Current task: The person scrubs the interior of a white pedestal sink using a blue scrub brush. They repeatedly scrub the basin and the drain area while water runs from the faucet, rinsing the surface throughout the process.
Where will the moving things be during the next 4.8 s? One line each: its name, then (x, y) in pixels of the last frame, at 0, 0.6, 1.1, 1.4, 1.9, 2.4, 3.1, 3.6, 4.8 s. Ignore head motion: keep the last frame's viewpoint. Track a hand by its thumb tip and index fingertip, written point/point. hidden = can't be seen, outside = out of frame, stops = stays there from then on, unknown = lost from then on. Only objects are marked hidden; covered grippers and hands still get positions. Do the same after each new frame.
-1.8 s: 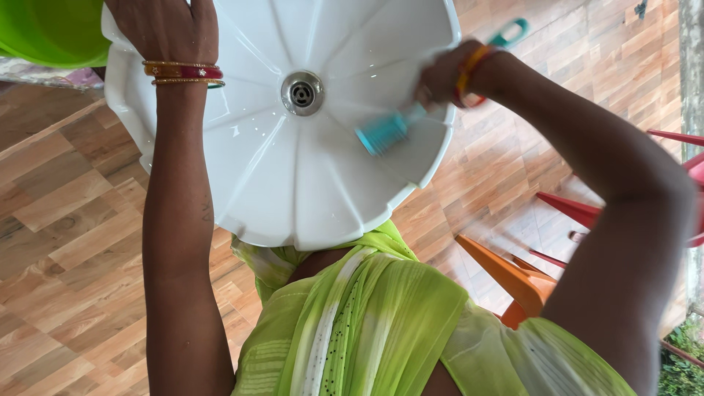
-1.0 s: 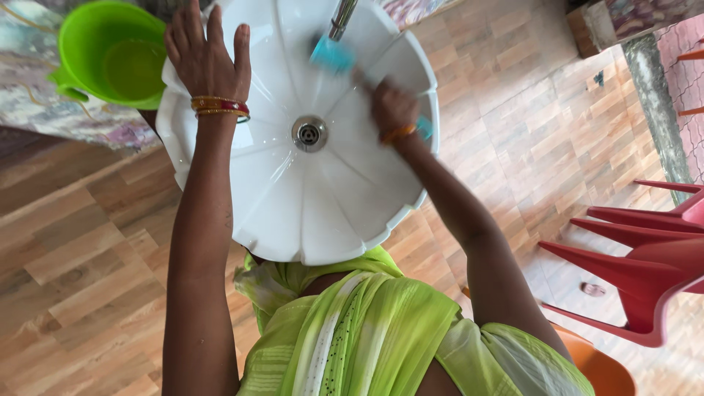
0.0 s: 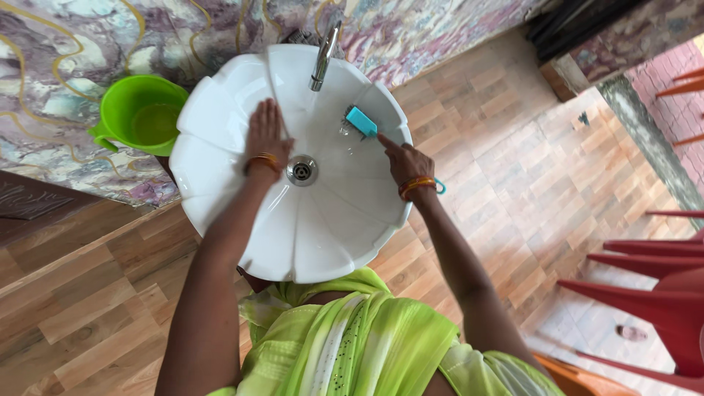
blue scrub brush: (392, 148) (383, 149) (346, 157) (333, 168) (330, 198) (328, 182) (323, 175) (337, 150) (340, 132)
left hand: (295, 140)/(283, 106) (256, 119)/(255, 85) (243, 152)/(236, 124) (252, 152)/(242, 126) (251, 154)/(245, 125) (247, 158)/(242, 123) (254, 155)/(250, 125) (256, 157)/(254, 130) (256, 155)/(254, 130)
right hand: (390, 151)/(380, 134) (376, 153)/(368, 136) (344, 165)/(331, 149) (326, 179)/(313, 165) (327, 193)/(307, 180) (325, 188)/(310, 180) (294, 181)/(286, 165) (303, 162)/(288, 148) (306, 123)/(297, 104)

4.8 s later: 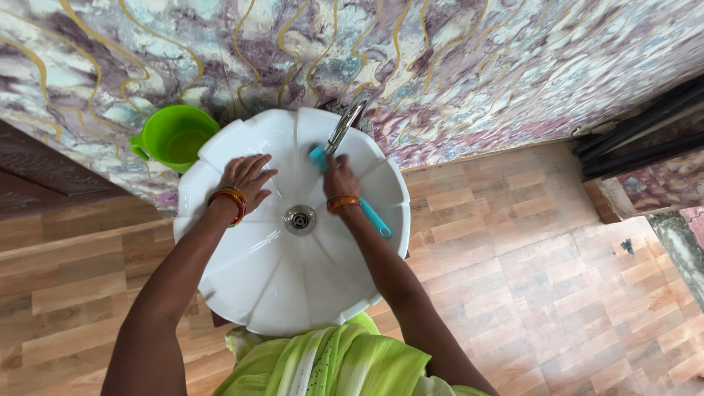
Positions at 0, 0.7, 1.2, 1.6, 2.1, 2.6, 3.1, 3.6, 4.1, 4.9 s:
blue scrub brush: (351, 192) (344, 211) (348, 219) (346, 223) (342, 213) (356, 195) (345, 193) (315, 220) (323, 218) (350, 213)
left hand: (268, 193)/(274, 170) (266, 192)/(274, 173) (265, 191)/(275, 174) (265, 191)/(274, 173) (267, 193)/(275, 174) (310, 223)/(304, 192) (284, 203)/(280, 171) (297, 272)/(287, 240) (295, 265)/(289, 236) (291, 263)/(276, 239)
right hand: (323, 176)/(320, 158) (311, 217)/(300, 192) (317, 224)/(300, 205) (313, 222)/(301, 201) (308, 219)/(298, 189) (325, 182)/(331, 156) (318, 186)/(307, 165) (284, 218)/(276, 201) (291, 218)/(279, 200) (326, 214)/(313, 194)

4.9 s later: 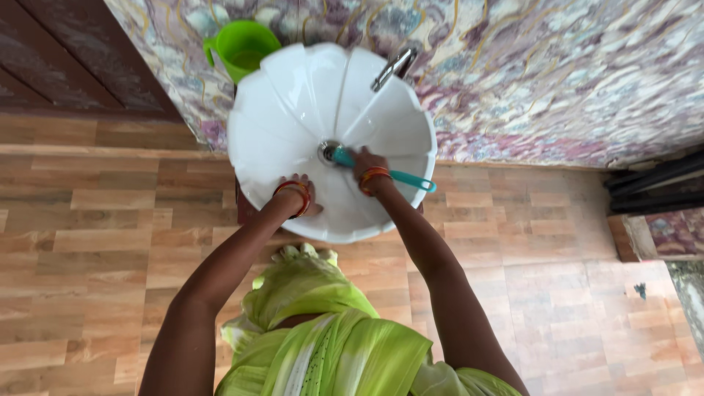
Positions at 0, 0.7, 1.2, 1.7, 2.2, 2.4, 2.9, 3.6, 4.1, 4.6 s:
blue scrub brush: (385, 172) (360, 181) (378, 170) (411, 162) (380, 166) (382, 173) (404, 167) (426, 135) (425, 136) (419, 141)
left hand: (319, 206)/(308, 181) (332, 209)/(326, 212) (336, 209)/(326, 202) (324, 215)/(311, 207) (311, 221)/(296, 206) (313, 224)/(300, 207) (306, 216)/(296, 204) (311, 193)/(308, 199) (309, 194)/(299, 194) (313, 199)/(304, 190)
right hand: (361, 167)/(352, 145) (323, 184)/(319, 161) (346, 170)/(334, 149) (372, 171)/(363, 156) (359, 168)/(344, 156) (352, 177)/(338, 162) (373, 172)/(351, 153) (381, 156)/(370, 135) (383, 164)/(368, 141) (378, 167)/(366, 147)

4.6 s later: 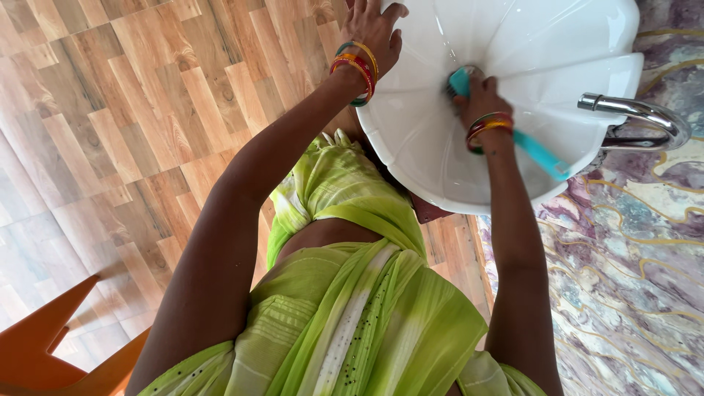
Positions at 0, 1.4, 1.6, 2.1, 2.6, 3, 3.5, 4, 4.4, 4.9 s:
blue scrub brush: (508, 128) (516, 132) (521, 135) (534, 126) (502, 122) (486, 117) (514, 103) (507, 127) (516, 127) (522, 134)
left hand: (393, 31)/(399, 11) (386, 35)/(390, 10) (387, 36)/(391, 10) (392, 44)/(396, 14) (382, 43)/(386, 20) (382, 34)/(391, 2) (393, 26)/outside (454, 46)/(495, 35) outside outside
right hand: (458, 99)/(472, 75) (485, 113)/(512, 83) (493, 119)/(516, 87) (518, 103)/(552, 73) (485, 105)/(496, 67) (474, 111)/(470, 67) (506, 92)/(515, 45) (510, 122)/(540, 78) (519, 118)/(555, 86) (528, 114)/(561, 93)

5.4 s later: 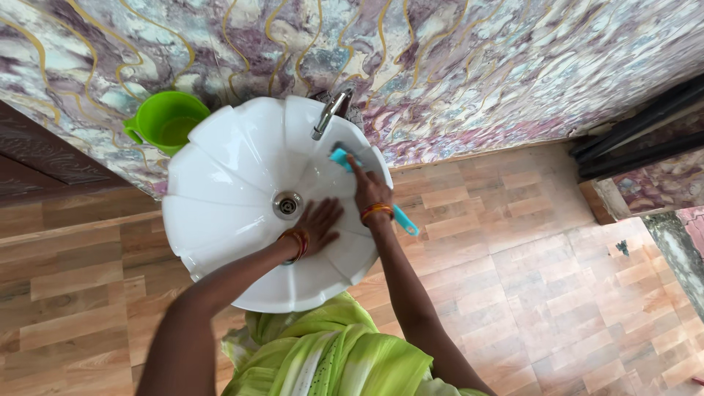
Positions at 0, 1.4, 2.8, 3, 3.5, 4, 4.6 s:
blue scrub brush: (375, 191) (325, 203) (289, 232) (248, 253) (327, 180) (303, 190) (307, 184)
left hand: (336, 233)/(338, 205) (247, 218)/(221, 190) (156, 202)/(152, 187) (154, 202)/(151, 188) (159, 205)/(145, 192) (155, 210)/(141, 194) (155, 211)/(141, 195)
right hand: (360, 181)/(348, 158) (289, 220)/(276, 201) (258, 216)/(250, 179) (239, 231)/(220, 198) (292, 181)/(274, 160) (265, 198)/(240, 182) (263, 194)/(242, 177)

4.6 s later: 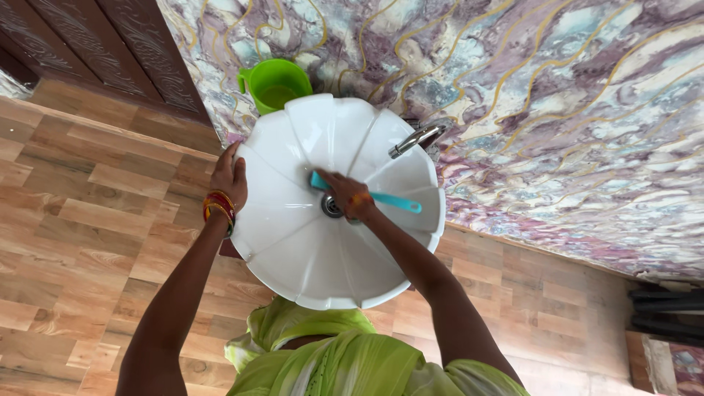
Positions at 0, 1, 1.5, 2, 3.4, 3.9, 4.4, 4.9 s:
blue scrub brush: (366, 195) (369, 200) (371, 204) (373, 215) (366, 242) (366, 236) (372, 211) (395, 203)
right hand: (325, 187)/(316, 165) (345, 179)/(339, 151) (350, 188)/(347, 159) (332, 217)/(337, 200) (328, 261)/(311, 239) (326, 249)/(313, 226) (335, 221)/(325, 202) (353, 220)/(342, 199)

